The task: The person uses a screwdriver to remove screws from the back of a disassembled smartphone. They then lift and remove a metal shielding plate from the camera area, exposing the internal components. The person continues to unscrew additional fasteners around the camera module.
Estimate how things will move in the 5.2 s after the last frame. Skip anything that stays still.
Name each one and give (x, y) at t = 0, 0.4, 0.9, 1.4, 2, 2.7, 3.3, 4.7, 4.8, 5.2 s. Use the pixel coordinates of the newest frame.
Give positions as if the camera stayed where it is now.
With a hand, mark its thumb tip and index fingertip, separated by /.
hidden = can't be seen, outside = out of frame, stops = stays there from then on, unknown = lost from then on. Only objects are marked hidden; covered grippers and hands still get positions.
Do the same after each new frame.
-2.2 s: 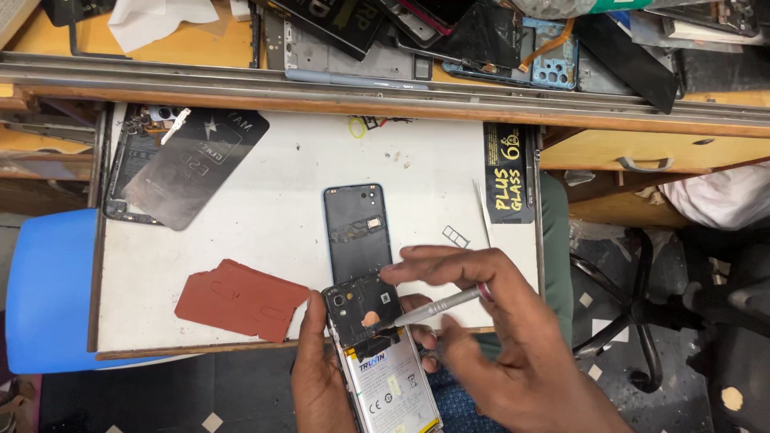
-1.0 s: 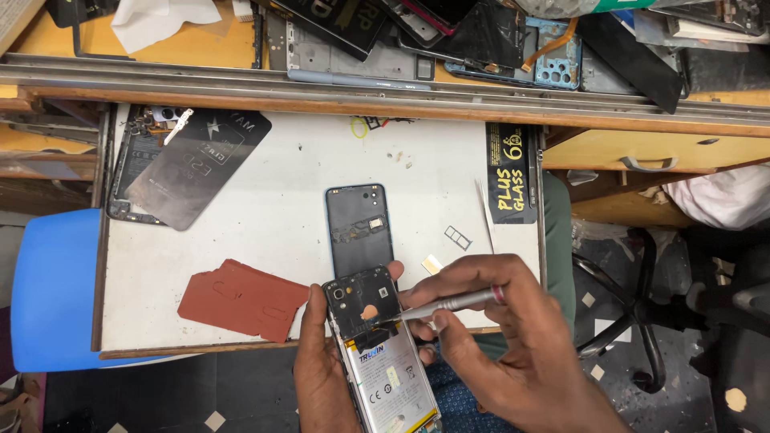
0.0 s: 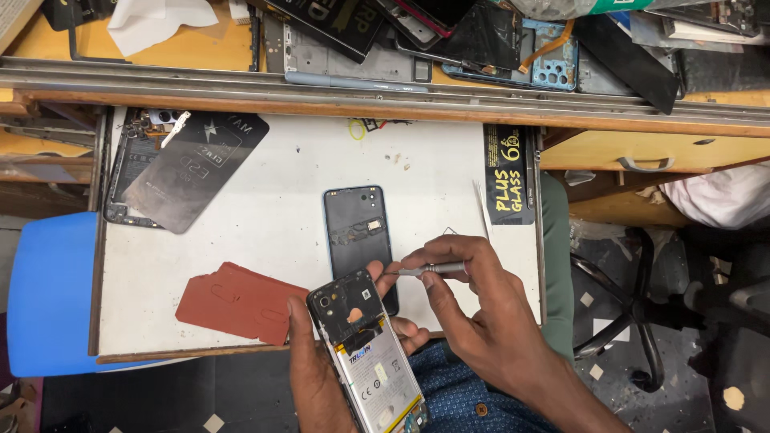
opened smartphone with exposed battery: (367, 356) (364, 354) (375, 357) (377, 360) (384, 364) (378, 363) (379, 366) (370, 359) (373, 360) (381, 363)
silver precision screwdriver: (433, 269) (437, 267) (449, 281) (455, 280) (460, 275) (462, 270) (464, 270) (449, 270) (445, 275) (450, 281)
left hand: (286, 303)/(372, 270) (282, 295)/(371, 268) (301, 303)/(389, 271) (303, 303)/(394, 272) (312, 303)/(402, 277) (308, 303)/(400, 277) (310, 304)/(401, 280) (298, 304)/(382, 271) (306, 305)/(387, 282) (315, 308)/(394, 276)
right hand: (427, 281)/(431, 254) (436, 280)/(442, 252) (445, 292)/(457, 262) (441, 285)/(477, 255) (443, 277)/(469, 248) (451, 274)/(472, 235) (455, 276)/(473, 234) (436, 277)/(453, 242) (435, 283)/(452, 248) (432, 284)/(458, 256)

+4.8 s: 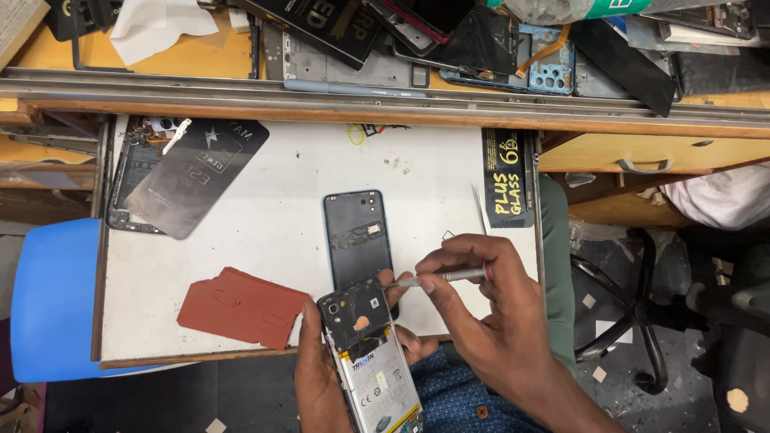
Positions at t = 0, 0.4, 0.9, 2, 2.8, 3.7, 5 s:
opened smartphone with exposed battery: (371, 363) (378, 366) (381, 363) (375, 367) (391, 372) stops
silver precision screwdriver: (440, 278) (445, 283) (441, 285) (450, 284) (458, 283) (455, 290) (455, 289)
left hand: (303, 308)/(384, 285) (312, 312)/(391, 279) (312, 316)/(396, 286) (303, 318)/(385, 278) (321, 312)/(409, 280) (319, 316)/(403, 286) (318, 317)/(398, 281)
right hand: (430, 286)/(447, 251) (427, 286)/(453, 258) (425, 313)/(434, 269) (434, 291)/(456, 252) (446, 292)/(453, 252) (442, 298)/(456, 260) (444, 293)/(466, 264)

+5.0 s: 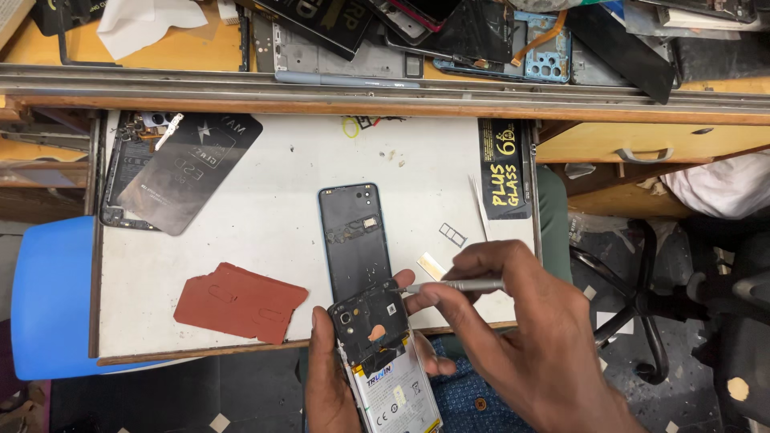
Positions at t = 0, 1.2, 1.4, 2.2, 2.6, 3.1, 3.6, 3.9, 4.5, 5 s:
right hand: (442, 290)/(464, 261) (442, 305)/(452, 294) (436, 311)/(448, 283) (443, 313)/(449, 311) (442, 319)/(442, 313) (449, 313)/(463, 284) (451, 318)/(469, 299) (444, 302)/(471, 285) (448, 290)/(469, 271) (429, 299)/(446, 275)

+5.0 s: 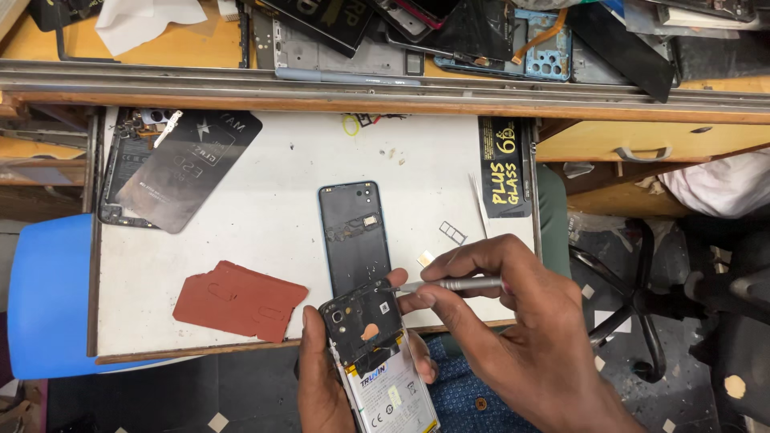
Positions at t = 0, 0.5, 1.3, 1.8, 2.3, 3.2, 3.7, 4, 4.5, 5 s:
opened smartphone with exposed battery: (379, 367) (361, 360) (371, 356) (381, 358) (388, 363) (393, 367) (387, 366) stops
silver precision screwdriver: (452, 284) (435, 265) (436, 281) (434, 288) (441, 292) (436, 288) (436, 280) (441, 277) stops
left hand: (305, 309)/(394, 276) (276, 315)/(367, 272) (299, 298)/(388, 271) (314, 301)/(398, 275) (317, 300)/(409, 273) (326, 313)/(403, 300) (320, 309)/(401, 283) stops
right hand: (431, 297)/(448, 273) (424, 275)/(436, 257) (425, 287)/(438, 270) (424, 301)/(431, 273) (428, 302)/(440, 288) (429, 305)/(417, 280) (436, 289)/(436, 262) (441, 280)/(438, 254) (442, 278)/(443, 253) (434, 282)/(442, 254)

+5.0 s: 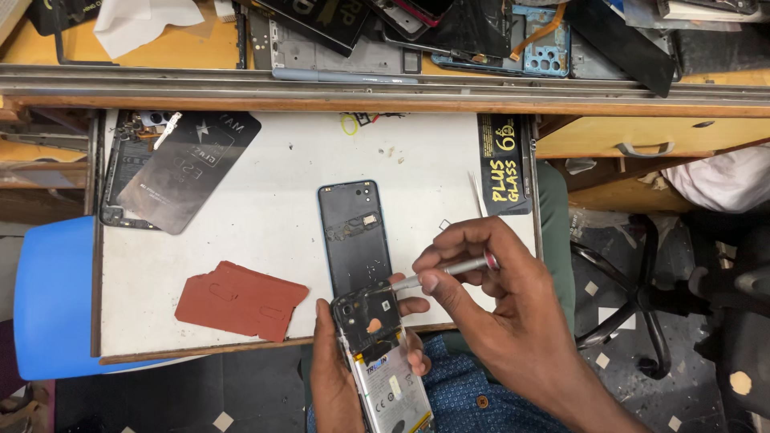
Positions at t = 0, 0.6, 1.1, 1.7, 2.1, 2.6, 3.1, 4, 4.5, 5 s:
opened smartphone with exposed battery: (381, 362) (365, 350) (362, 343) (375, 346) (377, 349) (385, 352) (387, 356) (389, 356) (377, 354) (374, 354)
silver precision screwdriver: (438, 273) (424, 261) (437, 268) (412, 321) (419, 335) (421, 313) (422, 316) (425, 310) (449, 285) (439, 261)
left hand: (317, 305)/(395, 279) (289, 303)/(368, 267) (290, 294)/(372, 260) (297, 293)/(388, 252) (296, 286)/(385, 251) (311, 293)/(375, 285) (316, 302)/(375, 301) (316, 298)/(378, 294) (306, 299)/(389, 275) (301, 299)/(384, 267)
right hand: (430, 280)/(438, 252) (412, 268)/(420, 243) (425, 275)/(432, 249) (403, 332)/(413, 309) (401, 344)/(418, 330) (400, 320)/(403, 266) (408, 335)/(408, 287) (416, 325)/(415, 281) (441, 290)/(447, 266) (426, 266)/(436, 243)

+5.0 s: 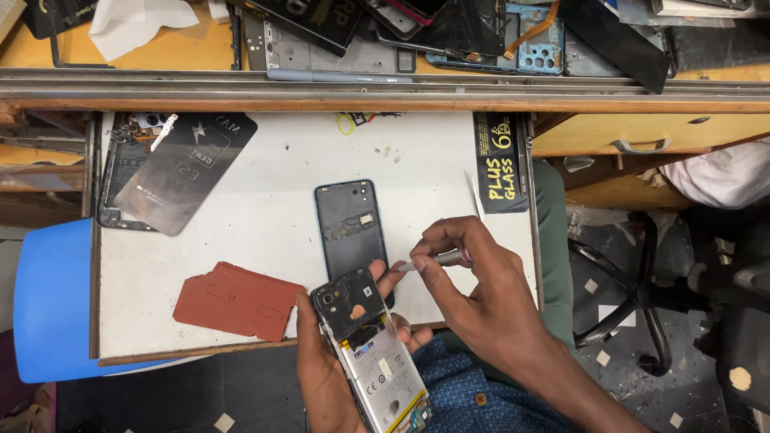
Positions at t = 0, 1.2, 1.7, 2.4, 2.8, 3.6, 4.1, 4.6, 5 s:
opened smartphone with exposed battery: (371, 354) (386, 357) (389, 357) (392, 364) (391, 363) (388, 364) (377, 360) (366, 352) (361, 348)
silver precision screwdriver: (434, 260) (419, 315) (433, 307) (422, 307) (430, 299) (421, 303) (443, 286) (418, 269) (434, 261)
left hand: (297, 300)/(380, 266) (315, 301)/(390, 274) (321, 300)/(401, 274) (329, 296)/(411, 289) (329, 306)/(410, 290) (326, 305)/(404, 291) (307, 298)/(389, 279) (295, 297)/(374, 267) (292, 295)/(370, 266)
right hand: (421, 265)/(431, 242) (399, 311)/(424, 288) (424, 300)/(441, 299) (419, 322)/(419, 290) (414, 298)/(422, 253) (415, 321)/(409, 280) (436, 296)/(445, 260) (409, 276)/(414, 249) (429, 271)/(437, 240)

